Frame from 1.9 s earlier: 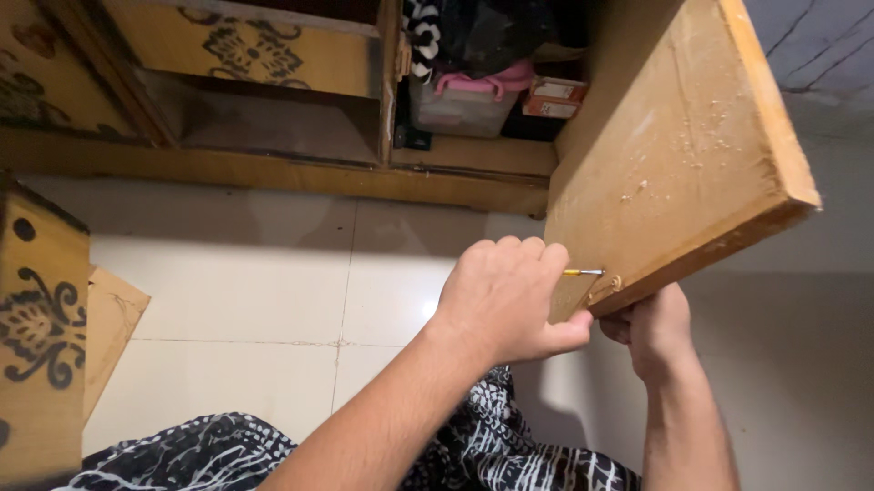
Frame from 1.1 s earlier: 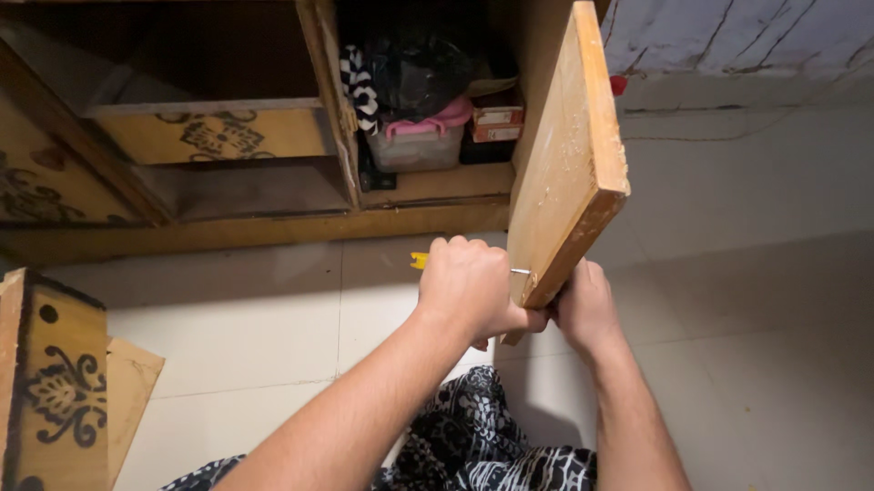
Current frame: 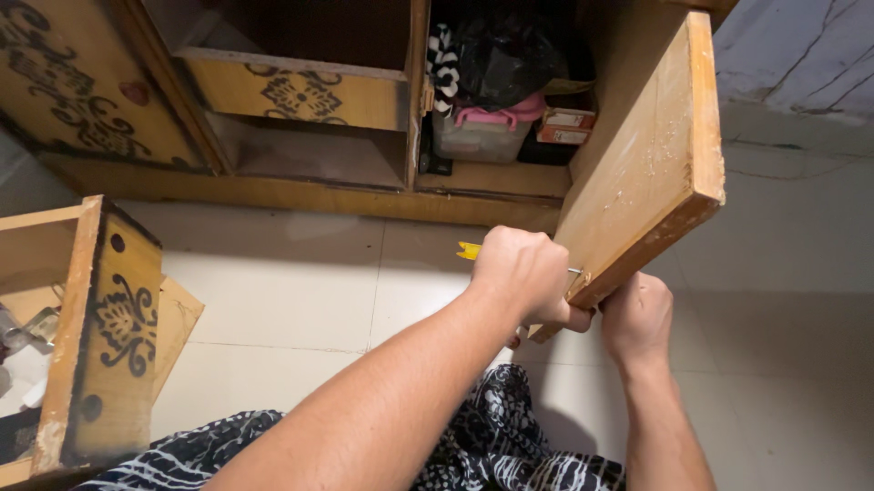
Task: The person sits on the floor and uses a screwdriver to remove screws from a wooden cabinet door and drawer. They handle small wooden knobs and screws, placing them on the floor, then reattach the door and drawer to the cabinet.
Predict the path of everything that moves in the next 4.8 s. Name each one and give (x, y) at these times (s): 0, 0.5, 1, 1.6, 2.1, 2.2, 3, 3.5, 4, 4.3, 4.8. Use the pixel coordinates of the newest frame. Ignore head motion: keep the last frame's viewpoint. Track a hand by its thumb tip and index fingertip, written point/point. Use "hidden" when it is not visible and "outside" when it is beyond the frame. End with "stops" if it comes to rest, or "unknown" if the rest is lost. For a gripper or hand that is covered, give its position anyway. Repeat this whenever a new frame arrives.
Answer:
yellow screwdriver: (512, 259) (509, 256) (501, 253) (494, 248) stops
wooden cabinet door: (635, 184) (631, 180) (619, 186) (610, 183) stops
left hand: (576, 327)/(531, 290) (570, 328)/(524, 287) (560, 316)/(517, 282) (551, 310)/(501, 276) (546, 312)/(496, 274) (547, 314)/(496, 274) stops
right hand: (630, 253)/(605, 290) (632, 251)/(586, 299) (603, 259)/(590, 277) (587, 266)/(576, 289) (589, 290)/(587, 263) (592, 284)/(587, 263) (594, 276)/(580, 265) (606, 266)/(578, 278) (604, 272)/(587, 282) (584, 289)/(575, 281) (600, 278)/(595, 269)

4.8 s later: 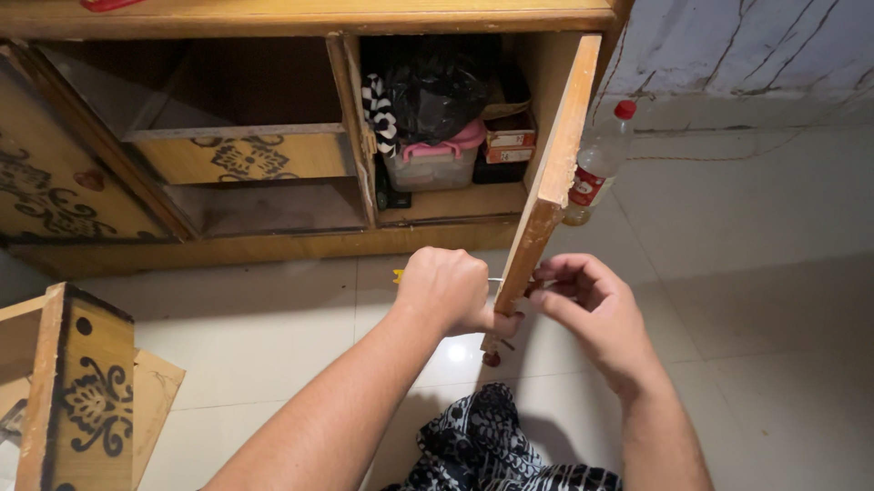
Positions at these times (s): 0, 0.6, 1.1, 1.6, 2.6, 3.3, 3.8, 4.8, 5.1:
right hand: (548, 289)/(545, 280) (555, 273)/(537, 323) (551, 277)/(538, 284) (541, 303)/(541, 280) (547, 285)/(537, 283) (541, 293)/(536, 281) (541, 308)/(541, 280) (533, 299)/(530, 276) (534, 297)/(531, 278)

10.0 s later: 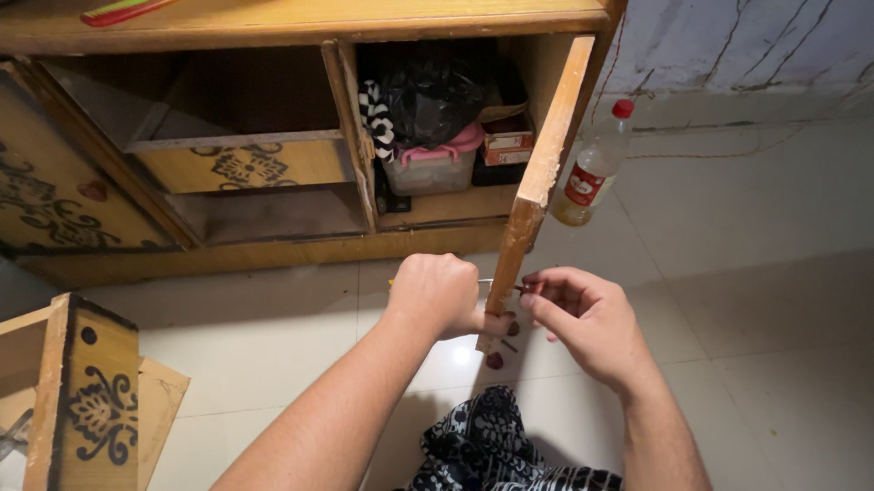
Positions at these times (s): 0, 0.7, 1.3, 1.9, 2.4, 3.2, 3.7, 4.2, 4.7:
yellow screwdriver: (440, 281) (438, 280) (440, 286) (472, 299) (474, 291) (283, 429) (275, 390) (383, 318) (331, 367)
wooden cabinet door: (531, 200) (532, 200) (556, 209) stops
metal screw: (518, 288) (518, 288) (518, 287) (518, 287) (523, 288) (316, 357) (254, 327) (333, 320) (323, 333)
left hand: (510, 329)/(449, 304) (509, 330)/(447, 306) (489, 296)/(437, 317) (508, 290)/(522, 285) (504, 282)/(516, 284) (286, 371)/(313, 356) (217, 351)/(251, 337) (298, 328)/(324, 325) (290, 339)/(315, 337)
right hand: (529, 303)/(527, 284) (543, 285)/(536, 290) (570, 287)/(564, 300) (565, 293)/(558, 301) (643, 249)/(618, 259) (323, 456)/(334, 456) (322, 407)/(317, 422) (412, 330)/(392, 344) (348, 369)/(339, 396)

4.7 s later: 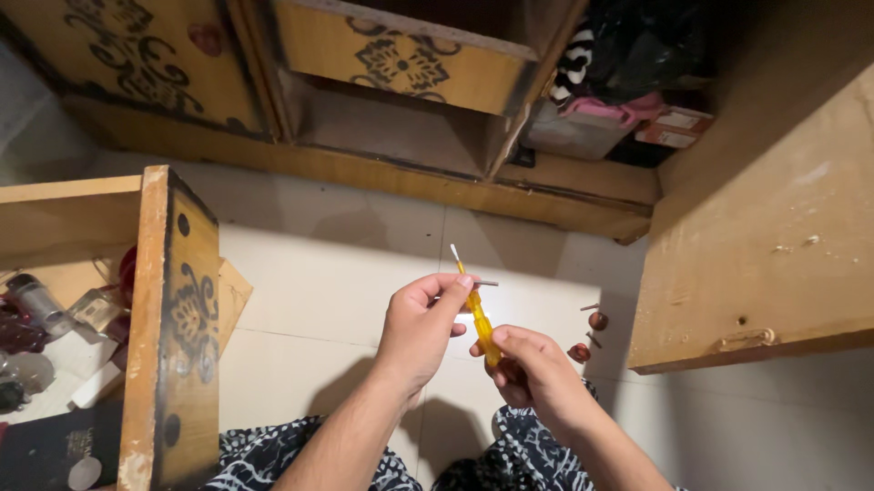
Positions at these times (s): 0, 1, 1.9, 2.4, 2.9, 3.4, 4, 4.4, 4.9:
yellow screwdriver: (479, 319) (444, 316) (465, 335) (465, 338) (451, 337) (434, 310) (432, 302) (431, 305) (433, 312)
round brown wooden knob: hidden (497, 323) (506, 321) (503, 320) (528, 323) hidden hidden hidden (565, 344)
metal screw: (486, 284) (461, 277) (491, 308) (492, 317) (529, 307) hidden hidden hidden (555, 340)
left hand: (462, 281)/(478, 285) (445, 286)/(453, 279) (477, 304)/(479, 315) (482, 315)/(482, 318) (454, 301)/(462, 299) (435, 290)/(441, 284) stops
right hand: (504, 329)/(479, 350) (506, 336)/(489, 306) (517, 313)/(499, 309) (501, 324)/(493, 310) (540, 300)/(524, 311) (524, 341)/(526, 340) (544, 343)/(550, 339) (560, 339)/(562, 339) (566, 343)/(566, 335)

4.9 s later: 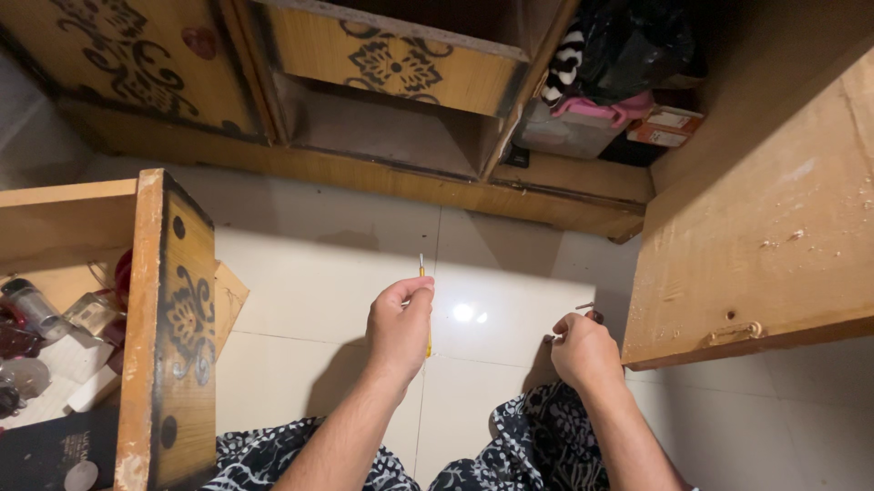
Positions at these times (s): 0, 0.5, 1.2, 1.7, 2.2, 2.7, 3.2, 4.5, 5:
yellow screwdriver: (426, 311) (423, 300) (420, 299) (417, 292) (410, 309) (412, 299) (415, 299) (410, 300) (407, 300)
wooden cabinet door: (765, 235) (776, 236) (794, 232) stops
metal screw: (549, 336) (548, 338) (545, 337) (552, 338) (558, 340) (535, 314) (517, 313) stops
metal screw: (584, 306) (584, 306) (584, 306) (584, 306) (584, 306) hidden hidden (534, 305) (526, 309)
left hand: (426, 289)/(431, 283) (423, 288)/(429, 284) (413, 278)/(417, 268) (409, 275)/(409, 261) (398, 289)/(402, 275) (404, 281)/(406, 270) (401, 281)/(406, 271) (397, 282)/(402, 272) (394, 282)/(400, 271)
right hand: (559, 338)/(559, 331) (577, 332)/(580, 315) (557, 330)/(548, 321) (550, 328)/(546, 314) (568, 337)/(565, 324) (546, 312)/(544, 302) (573, 298)/(573, 283) (538, 308)/(542, 302) (536, 302)/(536, 288)

